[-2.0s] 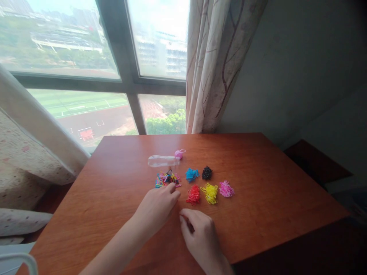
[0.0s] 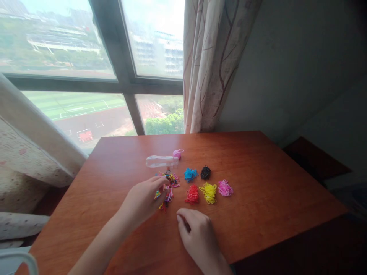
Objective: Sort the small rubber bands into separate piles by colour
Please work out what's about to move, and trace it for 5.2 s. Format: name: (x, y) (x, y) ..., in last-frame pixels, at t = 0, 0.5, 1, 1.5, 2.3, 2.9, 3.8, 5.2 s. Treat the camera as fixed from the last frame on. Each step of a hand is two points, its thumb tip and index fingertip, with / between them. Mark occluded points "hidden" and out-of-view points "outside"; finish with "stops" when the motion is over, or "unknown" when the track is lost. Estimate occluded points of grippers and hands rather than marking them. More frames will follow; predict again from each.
black rubber band: hidden (167, 204) (169, 204) (186, 189) (209, 174) hidden hidden hidden
yellow rubber band: hidden hidden hidden hidden hidden (161, 207) (160, 205) (209, 191)
left hand: (165, 189)/(169, 189) (153, 205)/(157, 206) (154, 205)/(157, 208) (153, 206)/(157, 208) (154, 207)/(157, 209) (152, 206)/(156, 207) (153, 209)/(158, 211) (204, 193)/(205, 197)
right hand: (182, 217)/(177, 220) (174, 210)/(171, 212) (175, 205)/(171, 208) (193, 192)/(190, 196) (213, 177)/(210, 178) (183, 208)/(178, 213) (179, 215)/(175, 221) (185, 222)/(183, 231)

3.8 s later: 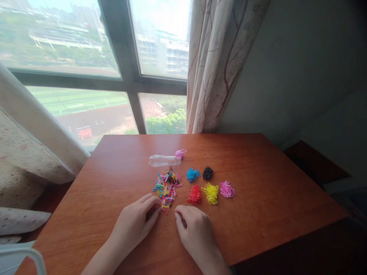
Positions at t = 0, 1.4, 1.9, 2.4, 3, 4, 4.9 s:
yellow rubber band: (162, 204) (212, 191) hidden hidden hidden hidden hidden
red rubber band: (167, 212) (167, 212) (167, 212) (167, 212) (167, 212) (169, 211) (195, 203)
left hand: (155, 208)/(160, 210) (206, 193)/(207, 197) (195, 189)/(195, 191) (156, 199)/(160, 201) (152, 203)/(156, 204) (154, 205)/(158, 206) (154, 205)/(159, 205)
right hand: (181, 215)/(177, 221) (187, 222)/(185, 231) (187, 222)/(183, 229) (209, 211)/(203, 206) (210, 209)/(205, 198) (176, 215)/(171, 219) (200, 205)/(195, 207)

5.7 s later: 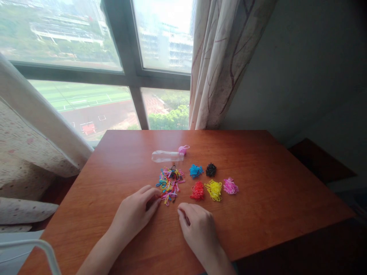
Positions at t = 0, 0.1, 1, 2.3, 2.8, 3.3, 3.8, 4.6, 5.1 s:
pink rubber band: hidden hidden (168, 201) (174, 204) (236, 188) hidden hidden hidden hidden
yellow rubber band: hidden hidden hidden hidden hidden (166, 196) (203, 202) (212, 192) (216, 195)
left hand: (158, 199)/(161, 200) (157, 199)/(161, 200) (157, 201)/(163, 202) (158, 200)/(162, 199) (158, 200)/(164, 200) (162, 200)/(168, 201) (197, 200)/(200, 203) (208, 191)/(207, 196) (211, 198)/(213, 201)
right hand: (184, 210)/(179, 216) (183, 211)/(180, 217) (171, 207)/(168, 208) (179, 206)/(174, 208) (240, 190)/(239, 191) (239, 191)/(237, 191) (228, 199)/(223, 198) stops

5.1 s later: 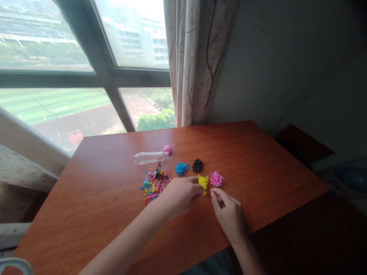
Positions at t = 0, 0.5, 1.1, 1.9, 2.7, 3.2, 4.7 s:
red rubber band: hidden hidden hidden hidden (148, 197) (185, 189) hidden
left hand: (198, 194)/(200, 197) (198, 194)/(202, 196) (188, 193)/(191, 194) (142, 206)/(147, 207) (144, 200)/(148, 201) (179, 193)/(179, 196) (147, 203)/(152, 205)
right hand: (214, 194)/(210, 192) (215, 194)/(210, 193) (212, 198)/(208, 197) (201, 208)/(194, 206) (177, 216)/(172, 220) (178, 218)/(171, 222) (166, 204)/(163, 203)

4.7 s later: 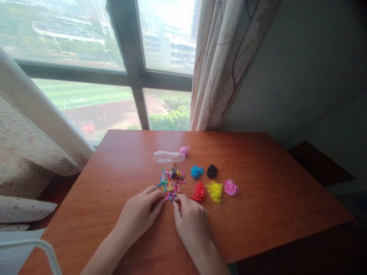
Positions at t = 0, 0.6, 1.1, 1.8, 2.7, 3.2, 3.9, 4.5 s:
black rubber band: (175, 199) (177, 201) (214, 170) hidden hidden hidden hidden hidden
pink rubber band: hidden hidden hidden hidden (177, 199) (178, 199) (176, 203) (236, 188)
left hand: (162, 199)/(166, 202) (162, 200)/(167, 201) (163, 200)/(166, 202) (158, 192)/(161, 182) (161, 201)/(166, 202) stops
right hand: (179, 204)/(176, 202) (183, 205)/(178, 208) (217, 172)/(215, 174) (186, 180)/(185, 180) (183, 203)/(180, 202) (185, 200)/(183, 203) (183, 202)/(179, 204) (241, 189)/(239, 192)

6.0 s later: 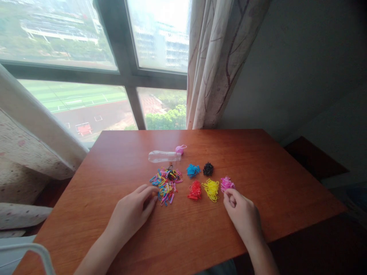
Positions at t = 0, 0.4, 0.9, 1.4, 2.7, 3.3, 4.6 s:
blue rubber band: hidden hidden (159, 200) (164, 188) (181, 163) (196, 165) hidden
left hand: (154, 198)/(158, 196) (154, 197)/(159, 195) (152, 198)/(156, 200) (162, 191)/(165, 193) (181, 166)/(181, 168) (198, 163)/(198, 158) (199, 165)/(199, 159)
right hand: (227, 195)/(225, 197) (232, 191)/(230, 192) (186, 212)/(182, 217) (183, 218)/(179, 223) stops

